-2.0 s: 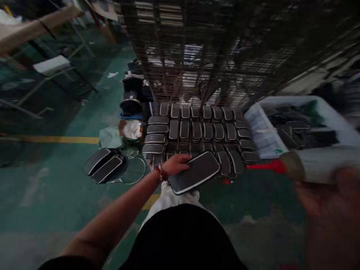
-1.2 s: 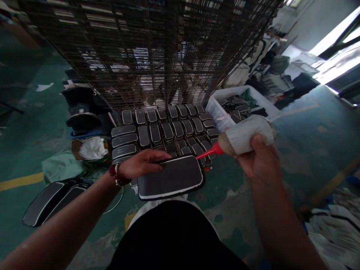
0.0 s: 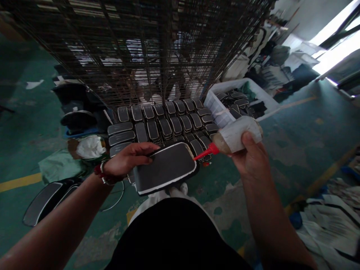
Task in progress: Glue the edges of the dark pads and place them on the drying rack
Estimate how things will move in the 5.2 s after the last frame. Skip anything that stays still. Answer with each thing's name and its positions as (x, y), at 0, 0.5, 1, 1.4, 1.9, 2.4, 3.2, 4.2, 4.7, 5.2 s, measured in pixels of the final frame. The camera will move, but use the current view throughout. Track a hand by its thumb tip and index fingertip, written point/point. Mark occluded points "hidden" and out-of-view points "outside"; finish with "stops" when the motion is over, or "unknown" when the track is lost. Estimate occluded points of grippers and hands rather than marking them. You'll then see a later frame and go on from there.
glue bottle with red nozzle: (236, 136) (236, 131) (225, 135) (217, 143) (206, 153) (207, 150) (207, 152) (190, 155) (184, 155) (194, 151)
dark pad with white edging: (165, 168) (169, 161) (166, 159) (162, 161) (157, 159) (151, 151) (158, 147) (146, 144) (171, 138) (169, 145)
left hand: (155, 162)/(162, 153) (159, 158)/(160, 150) (158, 154)/(159, 146) (156, 151)/(156, 144) (150, 149)/(149, 142) (140, 145)/(143, 138) (145, 150)/(143, 142) (145, 151)/(140, 149) (174, 145)/(173, 145) (146, 158)/(146, 153)
right hand: (247, 131)/(237, 132) (246, 125)/(239, 126) (235, 131)/(228, 131) (224, 140)/(219, 139) (212, 153)/(208, 146) (213, 149)/(210, 138) (211, 153)/(213, 141) unknown

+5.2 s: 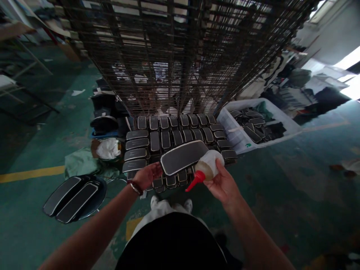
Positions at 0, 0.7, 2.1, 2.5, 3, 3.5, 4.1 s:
glue bottle with red nozzle: (208, 166) (248, 144) (239, 158) (230, 166) (224, 175) (222, 175) (217, 147)
dark pad with white edging: (184, 157) (177, 164) (178, 175) (176, 174) (174, 171) (170, 160) (182, 165)
left hand: (160, 166)/(160, 161) (168, 168)/(173, 159) (170, 174)/(175, 164) (171, 170)/(175, 161) (169, 165)/(174, 158) (164, 156)/(168, 149) (175, 166)/(177, 156)
right hand: (216, 159)/(209, 158) (259, 141)/(250, 137) (248, 155)/(244, 151) (237, 164)/(234, 160) (230, 177)/(228, 165) (228, 177)/(230, 159) (224, 146)/(222, 144)

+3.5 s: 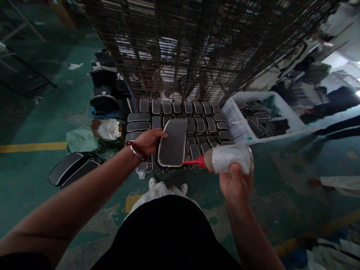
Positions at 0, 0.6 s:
glue bottle with red nozzle: (227, 160) (224, 133)
dark pad with white edging: (173, 143) (185, 148)
left hand: (168, 138)/(172, 131) (178, 149)/(180, 140)
right hand: (233, 161)/(237, 145) (232, 132)/(230, 131)

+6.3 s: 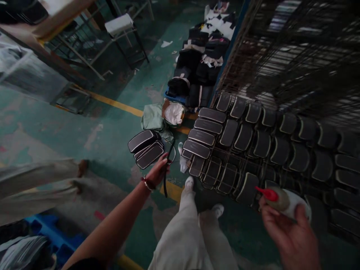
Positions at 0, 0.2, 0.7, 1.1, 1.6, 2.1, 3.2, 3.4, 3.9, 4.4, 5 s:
dark pad with white edging: (168, 168) (205, 183) outside hidden hidden hidden hidden hidden hidden outside outside
left hand: (168, 159)/(169, 155) (208, 172)/(211, 165) outside unknown

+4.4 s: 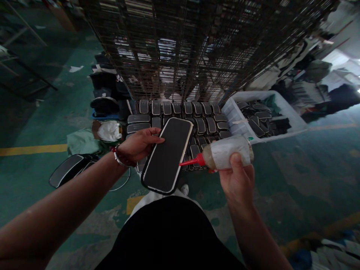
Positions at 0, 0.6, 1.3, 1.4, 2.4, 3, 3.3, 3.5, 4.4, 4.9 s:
glue bottle with red nozzle: (226, 153) (219, 158) (231, 153) (229, 155) (224, 142) (196, 158) (187, 154) (193, 154) (237, 132) (240, 129)
dark pad with white edging: (168, 155) (160, 143) (164, 142) (164, 142) (157, 138) (180, 137) (180, 140) (176, 146) (164, 155) (164, 165)
left hand: (165, 142)/(165, 136) (152, 133)/(155, 124) (151, 142)/(149, 134) (151, 142)/(149, 135) (151, 144)/(147, 140) (177, 145)/(176, 144) unknown
right hand: (234, 152)/(227, 150) (227, 158)/(222, 151) (239, 156)/(240, 141) (236, 157)/(238, 142) (238, 139)/(228, 136) (205, 155)/(199, 152) (200, 151)/(192, 149) (202, 149)/(195, 148) (245, 131)/(239, 126) (253, 127)/(248, 125)

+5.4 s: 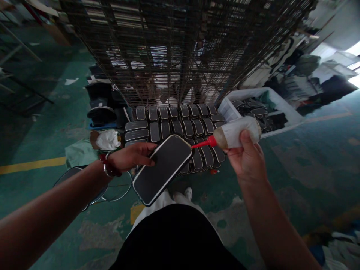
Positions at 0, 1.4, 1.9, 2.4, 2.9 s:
glue bottle with red nozzle: (236, 133) (218, 157) (212, 162) (208, 158) (209, 130)
dark pad with white edging: (163, 170) (162, 165) (160, 155) (159, 143) (176, 158)
left hand: (154, 162)/(165, 145) (159, 154)/(166, 146) (156, 145)/(163, 137) (151, 138)/(153, 132) (170, 153)/(175, 144)
right hand: (245, 131)/(241, 127) (224, 158)/(221, 148) (218, 166)/(221, 145) (213, 157)/(212, 151) (213, 128)/(215, 124)

